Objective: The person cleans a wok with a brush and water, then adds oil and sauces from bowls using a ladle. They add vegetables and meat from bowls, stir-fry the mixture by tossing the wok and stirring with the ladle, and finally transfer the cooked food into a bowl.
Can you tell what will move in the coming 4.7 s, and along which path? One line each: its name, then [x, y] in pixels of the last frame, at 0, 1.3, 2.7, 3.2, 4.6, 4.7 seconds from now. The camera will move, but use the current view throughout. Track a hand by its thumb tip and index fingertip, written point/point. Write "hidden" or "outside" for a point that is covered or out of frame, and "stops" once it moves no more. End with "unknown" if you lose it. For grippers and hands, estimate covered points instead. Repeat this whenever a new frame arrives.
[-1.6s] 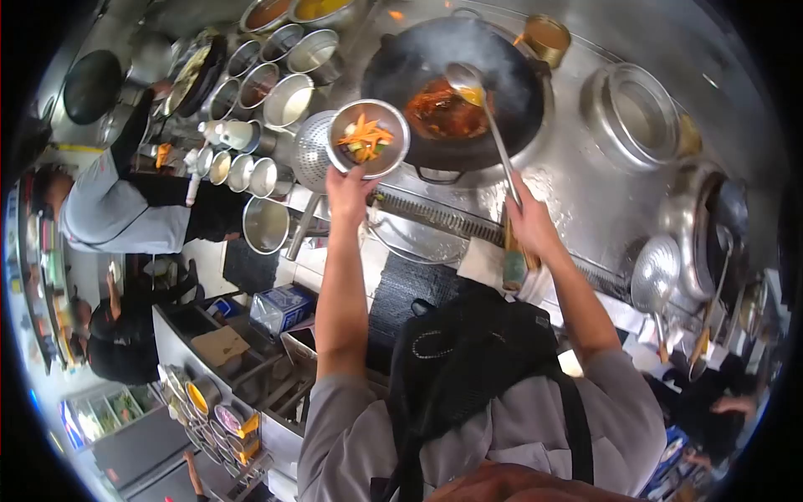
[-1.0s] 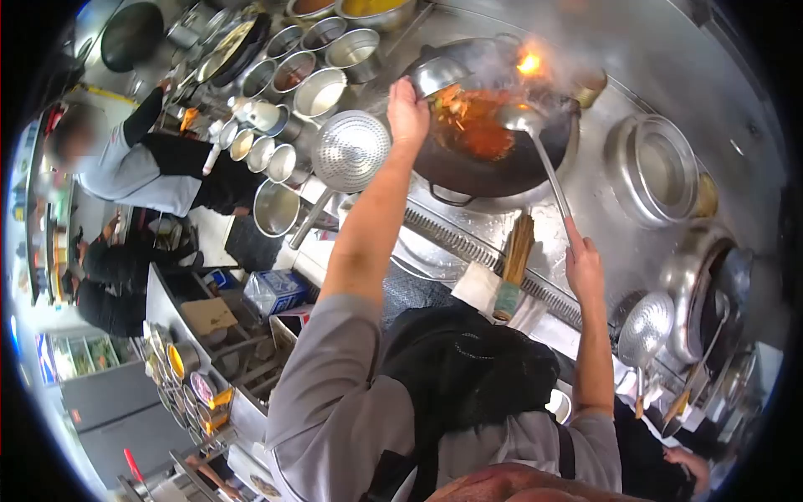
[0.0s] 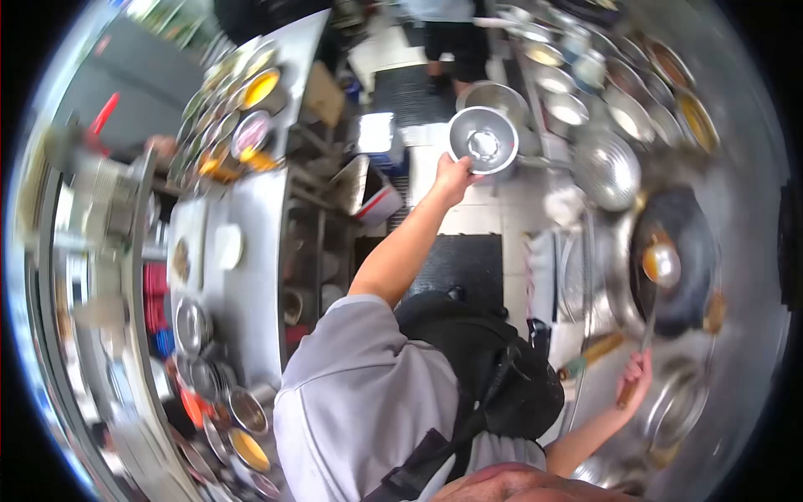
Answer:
long steel ladle with wooden grip: [651, 320] [672, 305] [669, 363] [724, 431] hidden outside
small steel vegetable bowl: [482, 141] [250, 183] hidden hidden hidden hidden
left hand: [469, 162]/[466, 151] [392, 171]/[390, 167] [618, 297]/[649, 289] stops
right hand: [648, 348]/[648, 339] [648, 317]/[661, 316] [623, 392]/[643, 391] [715, 425]/[713, 433] outside outside

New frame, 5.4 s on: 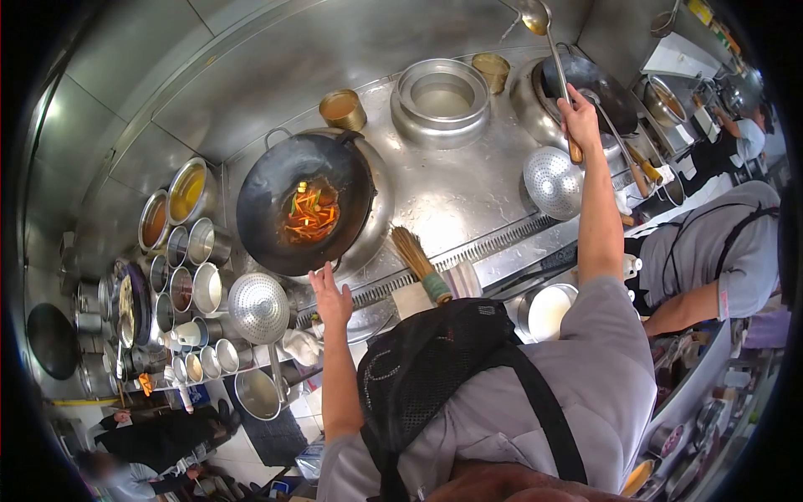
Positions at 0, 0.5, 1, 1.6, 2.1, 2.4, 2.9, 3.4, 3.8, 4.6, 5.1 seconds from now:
long steel ladle with wooden grip: [557, 65] [565, 70] [556, 77] [557, 77] [458, 214] [471, 233] [469, 279] hidden hidden hidden [445, 315]
left hand: [344, 288]/[327, 263] [344, 288]/[327, 263] [344, 288]/[328, 263] [344, 288]/[328, 264] [345, 290]/[331, 265] [341, 292]/[331, 265] [332, 330]/[327, 325] [338, 440]/[339, 439] [443, 471]/[441, 470] outside outside
right hand: [561, 101]/[568, 88] [566, 104]/[574, 91] [561, 112]/[566, 97] [556, 131]/[564, 111] [466, 263]/[464, 235] [464, 281]/[465, 252] [472, 319]/[472, 302] [391, 369]/[376, 366] [363, 399]/[353, 404] [394, 422]/[389, 427] [396, 351]/[384, 344]

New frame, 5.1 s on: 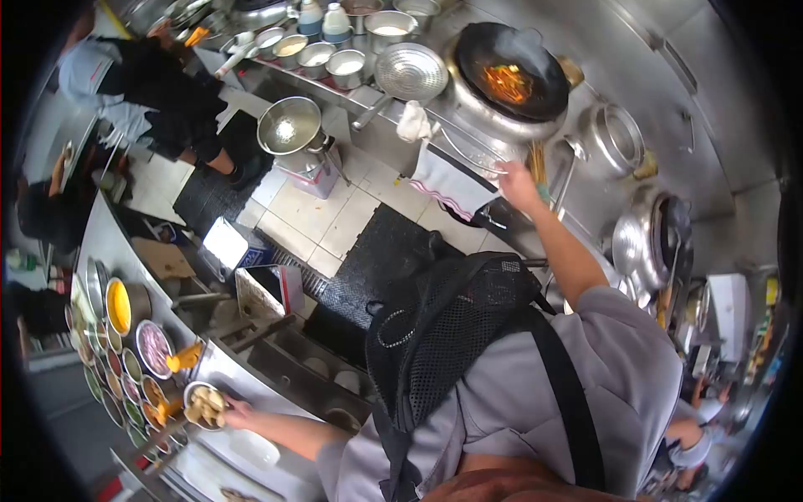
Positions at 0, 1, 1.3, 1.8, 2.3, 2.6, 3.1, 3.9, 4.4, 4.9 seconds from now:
long steel ladle with wooden grip: [565, 186] [597, 166] [618, 138] [596, 118] [544, 82] [561, 111] [587, 126] [565, 110] [533, 81] [588, 101]
small steel meat bowl: [206, 405] [518, 59] [535, 43] [528, 16] [258, 186] [220, 346] [209, 370] hidden hidden hidden
white cloth: [413, 122] [413, 122] [413, 122] [413, 122] [413, 122] [413, 122] [413, 122] [440, 99] [483, 94] [498, 104]
left hand: [211, 404]/[207, 403] [485, 71]/[480, 65] [502, 45]/[503, 41] [492, 23]/[488, 18] [261, 216]/[260, 224] [216, 338]/[225, 354] [300, 217]/[297, 215] [444, 99]/[433, 92] [469, 77]/[488, 91] [503, 98]/[503, 100]
right hand: [501, 177]/[497, 165] [587, 184]/[594, 179] [609, 166]/[615, 157] [594, 157]/[597, 147] [553, 114]/[552, 103] [584, 147]/[578, 127] [609, 155]/[603, 138] [578, 149]/[575, 133] [546, 117]/[546, 105] [616, 133]/[609, 116]

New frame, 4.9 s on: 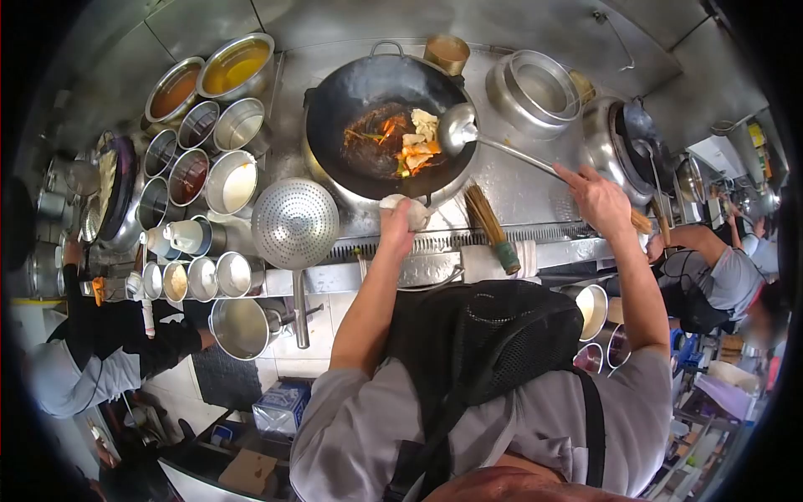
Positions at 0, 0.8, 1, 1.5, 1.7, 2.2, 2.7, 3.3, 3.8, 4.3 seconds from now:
black wok: [390, 128] [391, 127] [392, 129] [392, 129] [390, 130] [389, 128] [390, 128] [404, 158] [404, 166] [408, 160]
long steel ladle with wooden grip: [517, 154] [467, 165] [465, 131] [470, 168] [508, 154] [442, 146] [492, 159] [498, 206] [490, 229] [475, 189]
white cloth: [408, 212] [403, 213] [404, 214] [405, 213] [405, 213] [406, 213] [403, 213] [427, 242] [429, 254] [433, 252]
left hand: [408, 199]/[408, 194] [407, 200]/[404, 196] [404, 200]/[404, 198] [405, 199]/[406, 198] [406, 200]/[407, 198] [406, 199]/[407, 196] [404, 195]/[405, 192] [424, 226]/[426, 227] [426, 239]/[429, 240] [431, 239]/[431, 236]
right hand: [572, 191]/[555, 168] [509, 200]/[500, 178] [487, 170]/[485, 149] [521, 193]/[503, 175] [569, 184]/[549, 164] [477, 183]/[467, 159] [523, 210]/[520, 187] [551, 233]/[537, 213] [543, 260]/[527, 236] [516, 220]/[505, 195]

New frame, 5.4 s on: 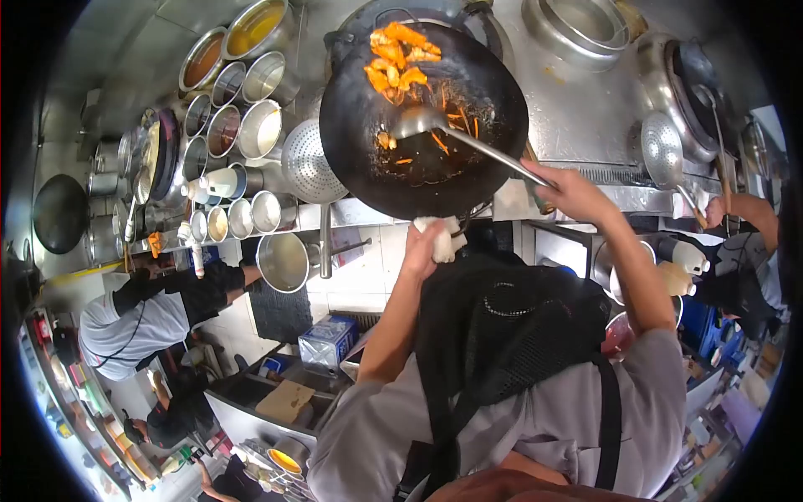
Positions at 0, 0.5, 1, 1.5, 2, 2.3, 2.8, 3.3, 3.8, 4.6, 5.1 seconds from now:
black wok: [424, 120] [428, 115] [423, 106] [427, 97] [422, 96] [429, 110] [414, 77] [397, 59] [398, 56] [383, 53] [398, 56]
long steel ladle with wooden grip: [489, 151] [520, 152] [487, 170] [494, 130] [499, 161] [517, 149] [494, 110] [435, 77] [222, 126] [211, 126] [405, 46]
white cloth: [439, 238] [439, 209] [443, 210] [436, 174] [441, 180] [442, 199] [442, 170] [430, 138] [442, 136] [435, 146] [433, 142]
left hand: [441, 215]/[443, 209] [434, 183]/[438, 180] [441, 189]/[444, 188] [431, 161]/[436, 160] [439, 173]/[443, 171] [435, 175]/[440, 173] [436, 155]/[437, 152] [428, 126]/[424, 123] [439, 123]/[430, 121] [424, 117]/[420, 115] [427, 124]/[419, 134]
right hand: [539, 187]/[525, 155] [594, 184]/[572, 159] [544, 203]/[525, 171] [551, 165]/[532, 137] [562, 210]/[545, 178] [577, 177]/[555, 150] [546, 184]/[541, 150] [476, 131]/[475, 107] [240, 133]/[242, 119] [224, 129]/[231, 120] [436, 87]/[432, 62]

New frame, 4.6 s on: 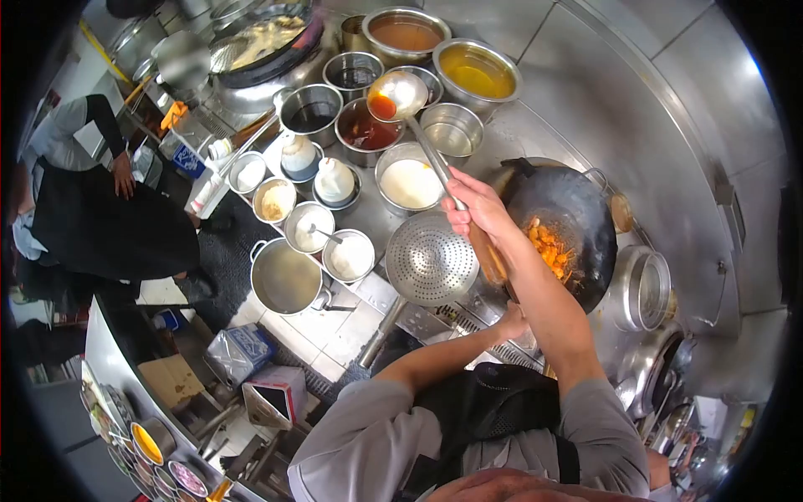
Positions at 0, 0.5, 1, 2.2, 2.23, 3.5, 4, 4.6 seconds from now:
black wok: [556, 236] [559, 247] [564, 252] [568, 325] [571, 324] [570, 323] [560, 316] [553, 307]
long steel ladle with wooden grip: [430, 151] [595, 278] [579, 319] [574, 386] [576, 387] [587, 380] [569, 379] [582, 354]
white cloth: [526, 334] [523, 327] [524, 325] [526, 387] [531, 380] [531, 379] [522, 382] [503, 391]
left hand: [542, 314]/[530, 298] [535, 315]/[515, 308] [534, 315]/[528, 310] [538, 373]/[535, 367] [543, 367]/[539, 363] [541, 367]/[539, 362] [531, 372]/[529, 368] [511, 378]/[511, 372]
right hand: [452, 185]/[447, 170] [586, 324]/[595, 303] [591, 369]/[594, 345] [577, 423]/[587, 404] [581, 427]/[589, 406] [600, 418]/[602, 398] [574, 426]/[582, 405] [578, 398]/[588, 378]

